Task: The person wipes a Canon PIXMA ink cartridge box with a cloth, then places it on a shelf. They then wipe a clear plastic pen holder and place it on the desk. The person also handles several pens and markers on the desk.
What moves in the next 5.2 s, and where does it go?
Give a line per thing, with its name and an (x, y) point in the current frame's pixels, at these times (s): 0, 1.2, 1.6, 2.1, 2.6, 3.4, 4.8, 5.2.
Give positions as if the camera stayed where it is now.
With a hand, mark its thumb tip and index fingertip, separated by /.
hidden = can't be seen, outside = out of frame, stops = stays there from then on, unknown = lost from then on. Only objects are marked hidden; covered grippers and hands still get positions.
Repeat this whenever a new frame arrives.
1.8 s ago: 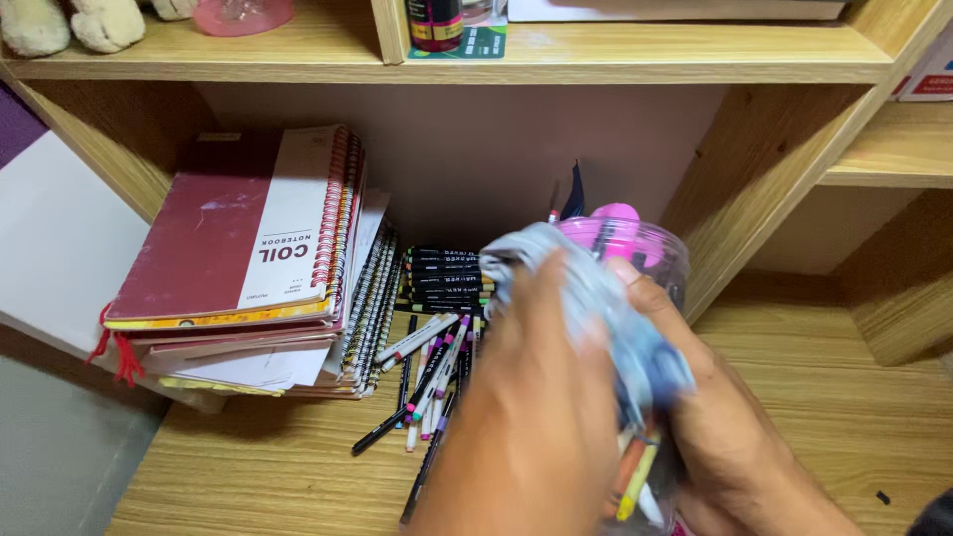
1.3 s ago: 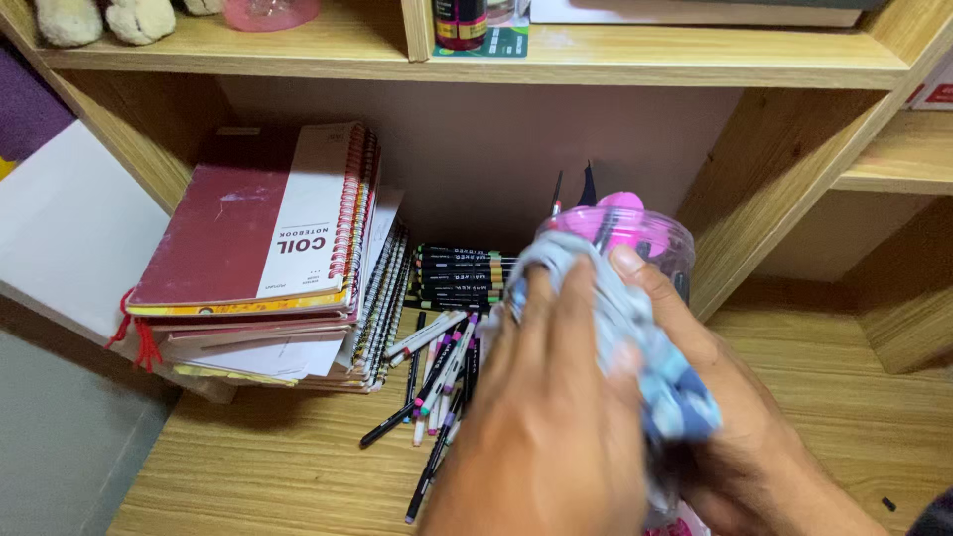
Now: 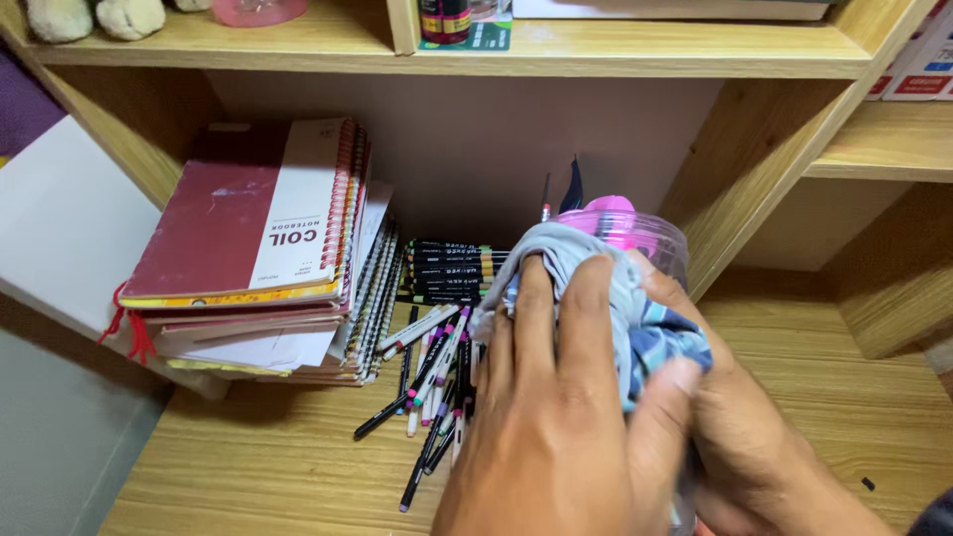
clear plastic pen holder with pens: (622, 365) (623, 352) (601, 346) (583, 377) (603, 384) (613, 374) (584, 358) (581, 368)
blue-grey patterned cloth: (614, 305) (600, 291) (535, 222) (585, 249) (579, 249) (615, 247) (507, 258) (511, 297)
left hand: (687, 365)/(585, 242) (659, 348)/(620, 258) (549, 219)/(517, 227) (577, 195)/(582, 189) (610, 247)/(597, 242) (605, 236)/(580, 169) (501, 237)/(498, 259) (521, 287)/(502, 276)
right hand: (652, 291)/(586, 273) (649, 240)/(564, 273) (632, 249)/(551, 283) (633, 252)/(549, 267) (643, 257)/(552, 270) (653, 245)/(566, 254) (627, 253)/(558, 289) (611, 261)/(544, 295)

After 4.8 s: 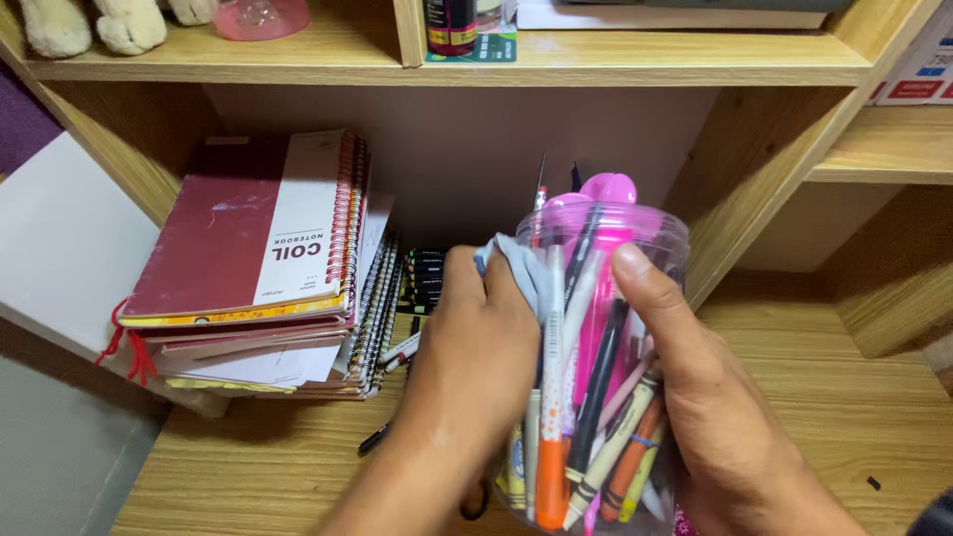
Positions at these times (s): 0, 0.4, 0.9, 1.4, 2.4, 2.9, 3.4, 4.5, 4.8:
clear plastic pen holder with pens: (596, 369) (594, 379) (587, 369) (583, 385) (575, 419) (569, 418) (566, 399) (557, 383) (585, 390)
blue-grey patterned cloth: (514, 271) (520, 311) (517, 311) (506, 365) (486, 331) (482, 332) (470, 311) (472, 311) (491, 383)
left hand: (509, 251)/(504, 272) (532, 300)/(509, 290) (504, 272)/(495, 233) (482, 283)/(518, 317) (492, 317)/(485, 315) (486, 328)/(481, 319) (479, 295)/(468, 282) (452, 278)/(486, 300) (470, 338)/(489, 349)
right hand: (636, 265)/(565, 301) (621, 273)/(552, 307) (571, 320)/(581, 260) (598, 316)/(592, 264) (585, 296)/(524, 379) (584, 300)/(515, 389) (600, 287)/(528, 324) (570, 356)/(572, 279) (618, 333)/(585, 280)

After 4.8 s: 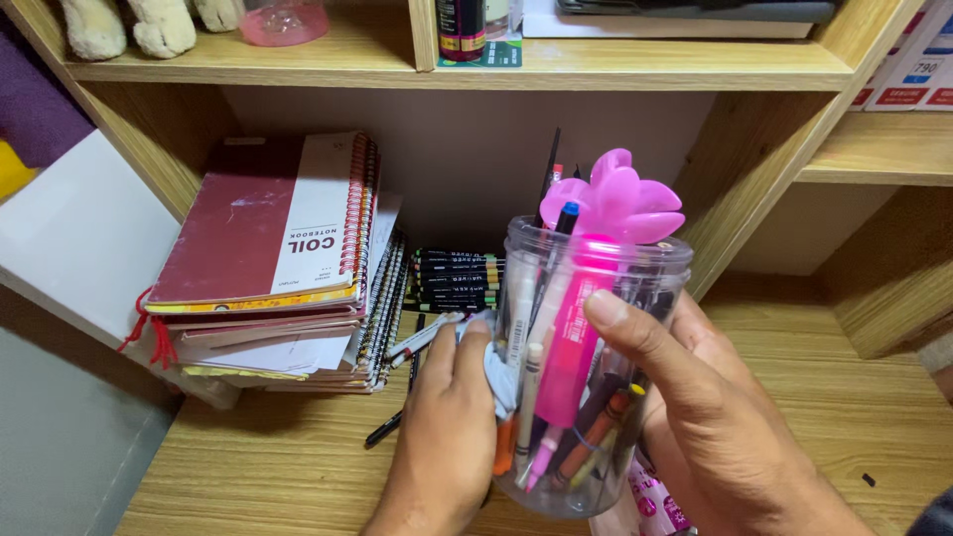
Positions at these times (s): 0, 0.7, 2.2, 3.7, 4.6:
clear plastic pen holder with pens: (584, 365) (578, 370) (471, 349) (510, 341) (457, 378)
blue-grey patterned cloth: (496, 365) (493, 340) (408, 296) (442, 367) (378, 395)
left hand: (476, 321)/(494, 334) (479, 331)/(466, 308) (390, 247)/(441, 246) (439, 283)/(447, 293) (406, 377)/(404, 345)
right hand: (614, 308)/(585, 265) (609, 283)/(558, 266) (464, 280)/(477, 256) (475, 382)/(514, 281) (428, 452)/(477, 321)

